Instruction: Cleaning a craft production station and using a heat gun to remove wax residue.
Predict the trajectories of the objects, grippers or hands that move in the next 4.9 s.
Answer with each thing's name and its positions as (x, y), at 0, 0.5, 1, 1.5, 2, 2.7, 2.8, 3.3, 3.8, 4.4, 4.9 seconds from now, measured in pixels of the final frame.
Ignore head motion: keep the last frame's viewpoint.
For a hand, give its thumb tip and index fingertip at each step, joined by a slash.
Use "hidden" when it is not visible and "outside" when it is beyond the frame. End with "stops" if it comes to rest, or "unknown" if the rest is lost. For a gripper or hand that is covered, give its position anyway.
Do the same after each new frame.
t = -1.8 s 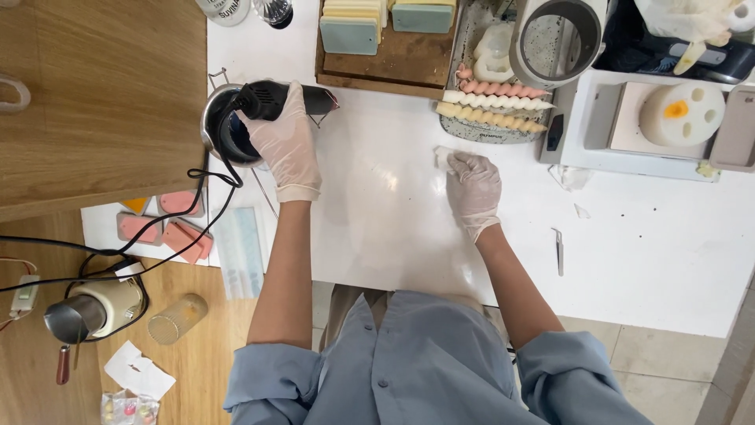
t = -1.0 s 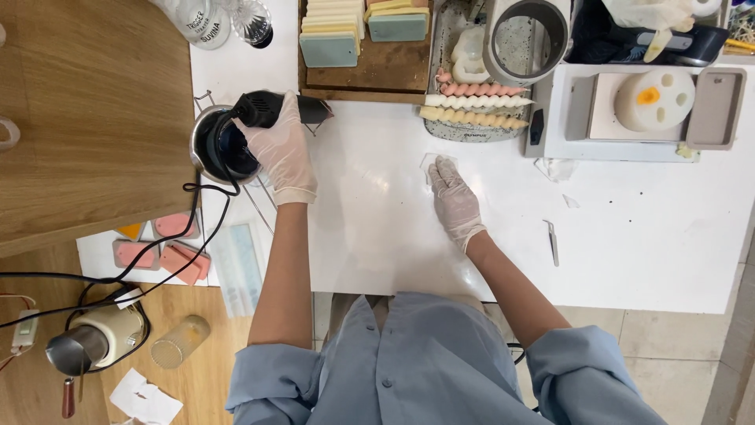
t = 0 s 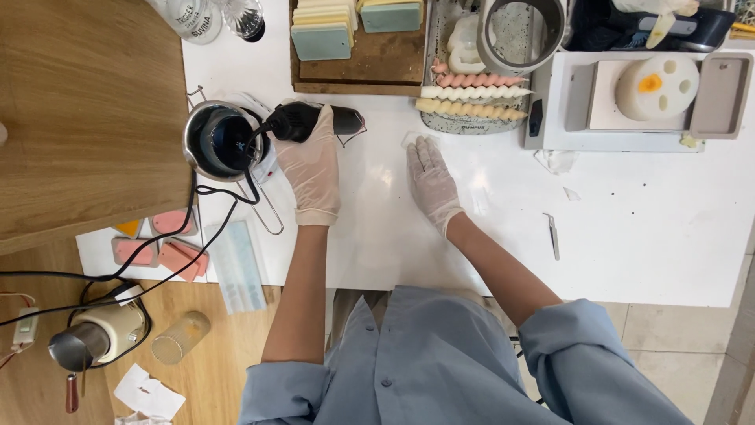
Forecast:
black heat gun: (316, 122) (237, 170) (195, 215) (180, 256) (209, 332) (221, 368) (223, 371) (204, 392) (156, 420) (115, 416) (168, 350)
white tissue: (413, 143) (355, 104) (353, 106) (350, 182) (352, 192) (361, 213) (361, 145) (344, 250) (318, 279) (271, 237) (366, 293)
left hand: (326, 112)/(298, 108) (251, 164)/(208, 153) (218, 212)/(170, 200) (207, 253)/(149, 246) (226, 330)/(179, 326) (242, 365)/(196, 361) (244, 370)/(196, 366) (220, 385)/(175, 393) (174, 416)/(131, 415) (133, 417)/(92, 408) (182, 354)/(153, 334)
right hand: (416, 171)/(414, 144) (369, 133)/(351, 105) (364, 128)/(347, 105) (372, 187)/(341, 179) (380, 195)/(347, 183) (389, 211)/(357, 209) (390, 163)/(356, 154) (366, 249)/(337, 244) (340, 271)/(309, 273) (291, 239)/(264, 232) (372, 303)/(361, 292)

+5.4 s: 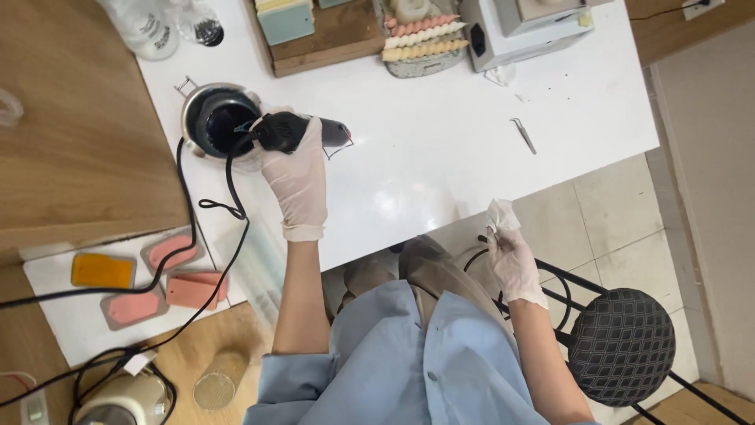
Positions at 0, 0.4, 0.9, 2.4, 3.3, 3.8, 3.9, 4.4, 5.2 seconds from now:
black heat gun: (302, 131) (308, 116) (317, 105) (346, 114) (366, 83) (381, 70) (394, 81) (394, 83) (352, 153)
white tissue: (501, 217) (520, 213) (485, 185) (476, 123) (514, 132) (523, 146) (524, 149) (505, 153) (403, 94)
left hand: (317, 125)/(292, 117) (317, 101)/(276, 98) (330, 91)/(293, 90) (353, 101)/(329, 103) (385, 71)/(342, 70) (399, 62)/(365, 56) (406, 71)/(377, 62) (412, 78)/(378, 66) (373, 147)/(340, 134)
right hand: (502, 230)/(500, 219) (523, 219)/(520, 209) (492, 189)/(487, 177) (483, 126)/(478, 124) (518, 138)/(514, 133) (529, 154)/(526, 150) (528, 156)/(526, 152) (512, 162)/(509, 159) (414, 103)/(404, 93)

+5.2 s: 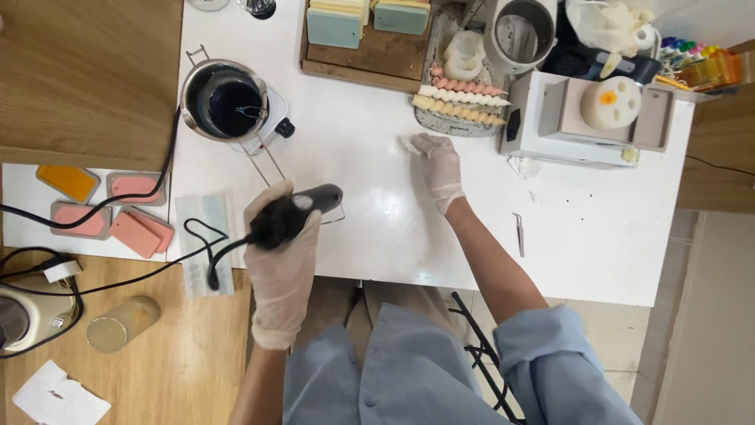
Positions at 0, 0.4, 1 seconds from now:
black heat gun: (295, 213) (269, 265) (247, 291)
white tissue: (412, 144) (364, 202) (357, 150)
left hand: (320, 214)/(291, 190) (290, 267)/(251, 246) (267, 294)/(226, 280)
right hand: (418, 157)/(413, 143) (385, 199)/(372, 186) (381, 172)/(354, 156)

